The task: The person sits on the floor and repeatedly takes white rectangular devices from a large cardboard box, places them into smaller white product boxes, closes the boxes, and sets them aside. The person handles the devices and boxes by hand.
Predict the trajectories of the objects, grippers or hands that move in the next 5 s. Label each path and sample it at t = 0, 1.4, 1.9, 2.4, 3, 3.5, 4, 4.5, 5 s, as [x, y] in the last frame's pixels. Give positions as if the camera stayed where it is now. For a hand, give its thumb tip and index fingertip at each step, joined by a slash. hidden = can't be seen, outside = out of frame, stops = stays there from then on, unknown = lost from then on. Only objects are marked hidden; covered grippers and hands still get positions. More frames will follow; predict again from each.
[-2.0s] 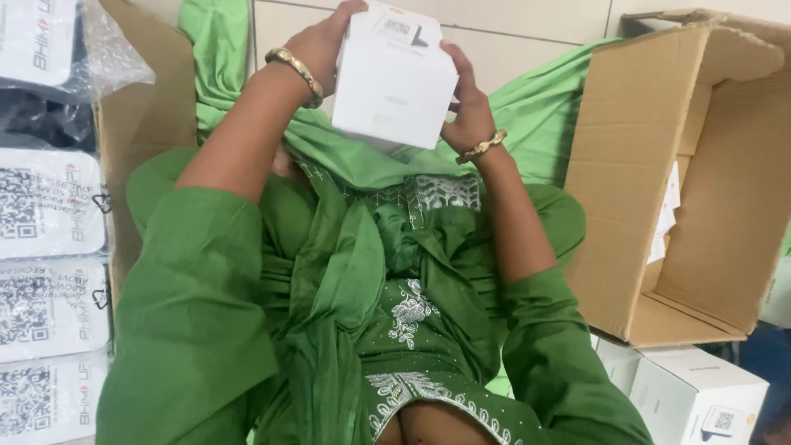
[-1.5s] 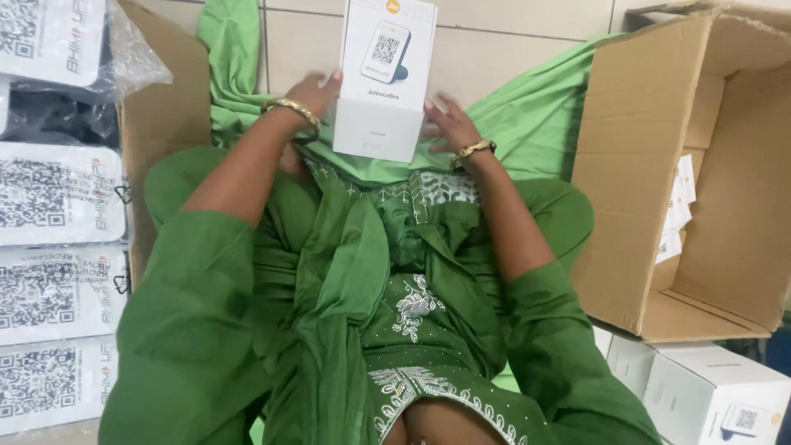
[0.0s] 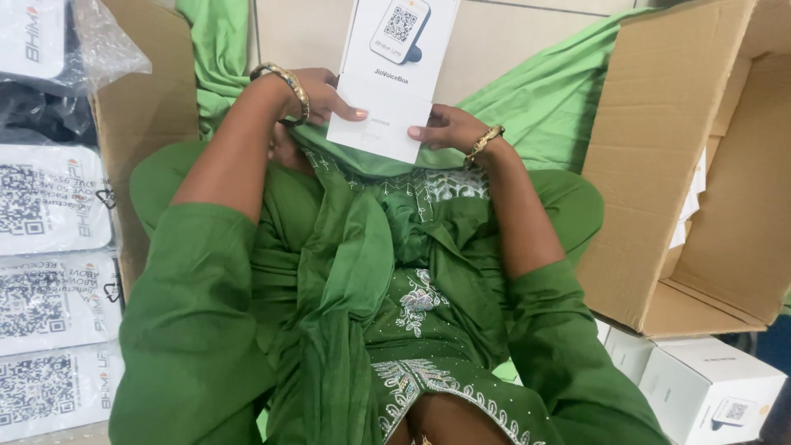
white JioVoiceBox product box: [393, 68] [436, 82] [675, 423] [703, 364] stops
white JioVoiceBox product box: hidden outside outside outside outside outside outside [397, 14] [389, 10]
left hand: [364, 117]/[343, 103] [401, 153]/[402, 45] [639, 379]/[733, 401] [507, 151]/[531, 119] outside [353, 25]/[327, 11] [360, 12]/[342, 25] [361, 32]/[338, 30] [361, 39]/[313, 12]
right hand: [411, 131]/[414, 117] [452, 174]/[514, 96] outside [652, 284]/[718, 280] outside [376, 69]/outside [423, 33]/[441, 24] [416, 38]/[460, 20] [410, 33]/[446, 6]

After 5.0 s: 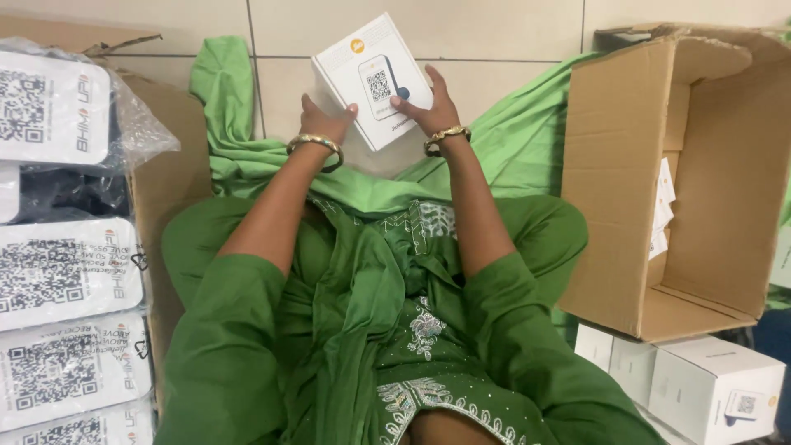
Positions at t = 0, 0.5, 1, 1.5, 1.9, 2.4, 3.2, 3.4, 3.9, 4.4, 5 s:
white JioVoiceBox product box: [373, 84] [384, 82] [395, 102] [403, 85] [404, 82] [385, 80] [388, 141] [388, 141] [432, 131] [407, 130] [404, 95]
white QR code card: hidden hidden hidden hidden [398, 95] [386, 81] [711, 212] [682, 231] stops
white QR device in plastic wrap: hidden hidden hidden hidden hidden hidden [584, 193] [584, 193] [584, 193] [410, 155] [407, 139]
left hand: [351, 106]/[306, 86] [357, 90]/[337, 81] [348, 102]/[342, 90] [355, 117]/[349, 90] [364, 122]/[351, 68] [365, 125]/[335, 48] [670, 223]/[685, 167] [645, 217]/[677, 170] [436, 165]/[439, 94] [383, 180]/[355, 113] [402, 152]/[368, 80]
right hand: [395, 101]/[425, 73] [400, 117]/[431, 102] [415, 157]/[433, 155] [460, 121]/[453, 113] [470, 45]/[479, 18] [405, 48]/[444, 15] [725, 232]/[769, 221] [715, 266]/[770, 265] [502, 155]/[513, 127] [414, 104]/[448, 96] [467, 67]/[465, 51]

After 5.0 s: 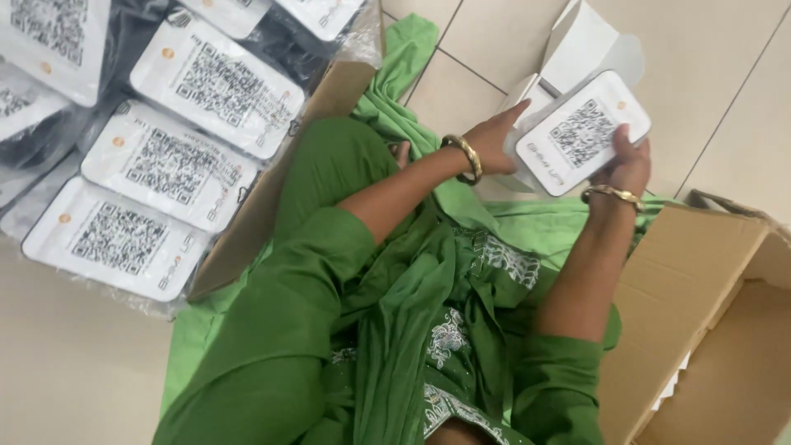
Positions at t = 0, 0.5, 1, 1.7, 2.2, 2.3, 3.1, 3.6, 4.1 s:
white JioVoiceBox product box: [544, 124] [523, 107] [523, 107] [523, 107] [523, 107] [523, 107] [547, 120] [526, 140] [514, 140]
white QR device in plastic wrap: [583, 132] [291, 19] outside outside outside stops
left hand: [516, 165]/[525, 98] [302, 18]/[294, 16] outside [284, 41]/outside [500, 77]/[486, 47] [519, 64]/[496, 50] [511, 116]/[557, 55] [500, 117]/[541, 76] [472, 113]/[523, 98]
right hand: [617, 125]/[617, 115] outside [457, 107]/[460, 92] [530, 165]/[533, 157] [576, 119]/[580, 122] [597, 109]/[586, 116] [561, 159]/[616, 101] [543, 161]/[587, 127] [549, 184]/[562, 134]

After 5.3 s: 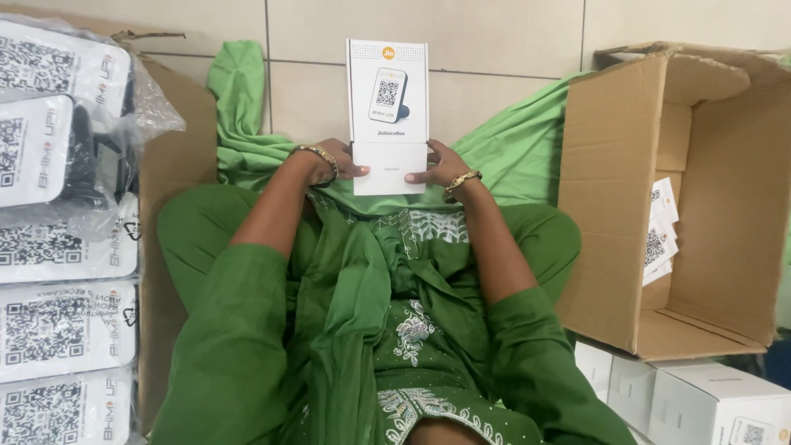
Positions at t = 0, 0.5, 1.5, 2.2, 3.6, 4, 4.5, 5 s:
white JioVoiceBox product box: [388, 111] [391, 113] [790, 433] outside stops
white JioVoiceBox product box: hidden [482, 90] [482, 90] [547, 86] [427, 107] [449, 98] [434, 112] [516, 149]
white QR code card: hidden hidden hidden hidden hidden [442, 144] [425, 117] [621, 177]
left hand: [369, 172]/[358, 165] [364, 178]/[338, 105] [632, 383]/[692, 387] [422, 150]/[421, 128] [400, 119]/[375, 101] [398, 121]/[392, 88] [414, 159]/[391, 102] [602, 196]/[601, 148]
right hand: [407, 179]/[424, 141] [402, 181]/[439, 116] [723, 442]/outside [518, 106]/[582, 78] [459, 155]/[454, 164] [512, 113]/[582, 80] [428, 145]/[465, 116] [647, 203]/[699, 191]

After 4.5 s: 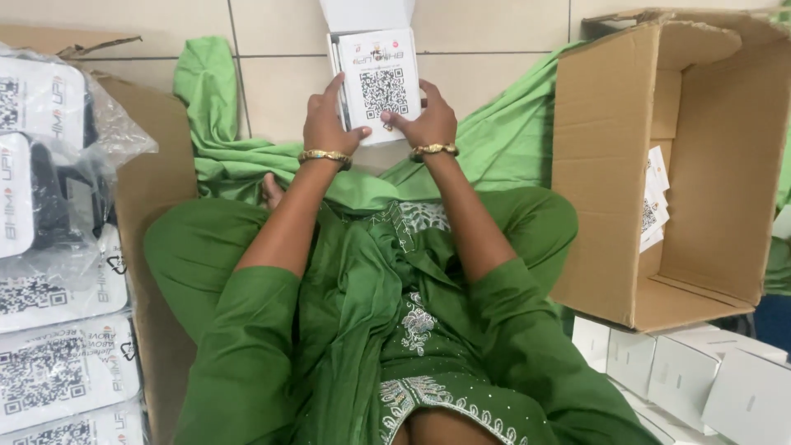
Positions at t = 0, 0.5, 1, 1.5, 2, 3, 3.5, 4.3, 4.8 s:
white JioVoiceBox product box: [374, 84] [449, 124] [449, 124] [372, 104] [381, 112] [346, 62] stops
white QR code card: [381, 87] [596, 142] [651, 213] stops
white QR device in plastic wrap: hidden [439, 121] [439, 121] [372, 104] [379, 112] [305, 252] outside outside outside
left hand: [369, 134]/[338, 74] [561, 164]/[560, 112] [494, 112]/[502, 89] [362, 155]/[334, 86] [377, 163]/[345, 82] [329, 155]/[321, 138] [70, 343]/[46, 277] outside [197, 200]/[162, 165]
right hand: [383, 118]/[421, 84] [607, 169]/[662, 153] [660, 211]/[690, 203] [376, 74]/[407, 65] [379, 91]/[421, 65] [365, 110]/[389, 69] [88, 319]/[56, 265] [141, 225]/[128, 196] [419, 69]/[427, 57]

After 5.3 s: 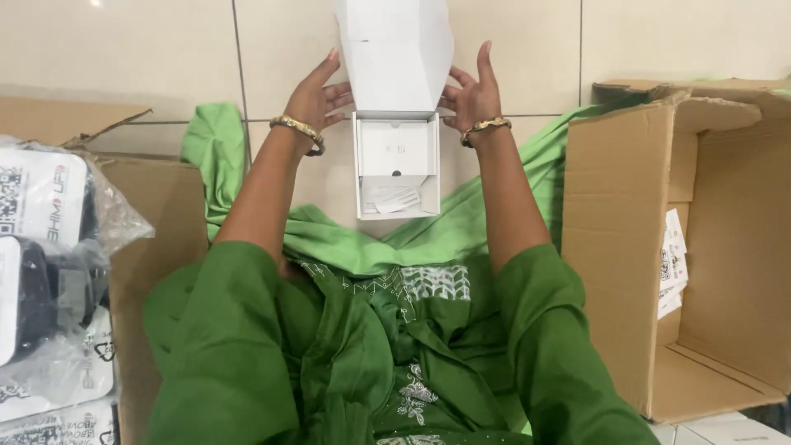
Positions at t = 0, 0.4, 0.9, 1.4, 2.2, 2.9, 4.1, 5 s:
white JioVoiceBox product box: [397, 163] [399, 166] [411, 161] [401, 181] [393, 156] [397, 169] outside outside
white JioVoiceBox product box: hidden hidden hidden hidden hidden hidden [438, 371] [393, 216]
left hand: [340, 53]/[338, 63] [362, 147]/[361, 54] [362, 151]/[370, 99] [327, 169]/[377, 130] [374, 219]/[363, 195] [368, 222]/[356, 152] outside [363, 193]/[316, 152]
right hand: [494, 45]/[444, 68] [461, 138]/[460, 72] [438, 170]/[461, 118] [463, 185]/[432, 146] [420, 220]/[419, 186] [410, 219]/[445, 158] outside [396, 221]/[428, 162]

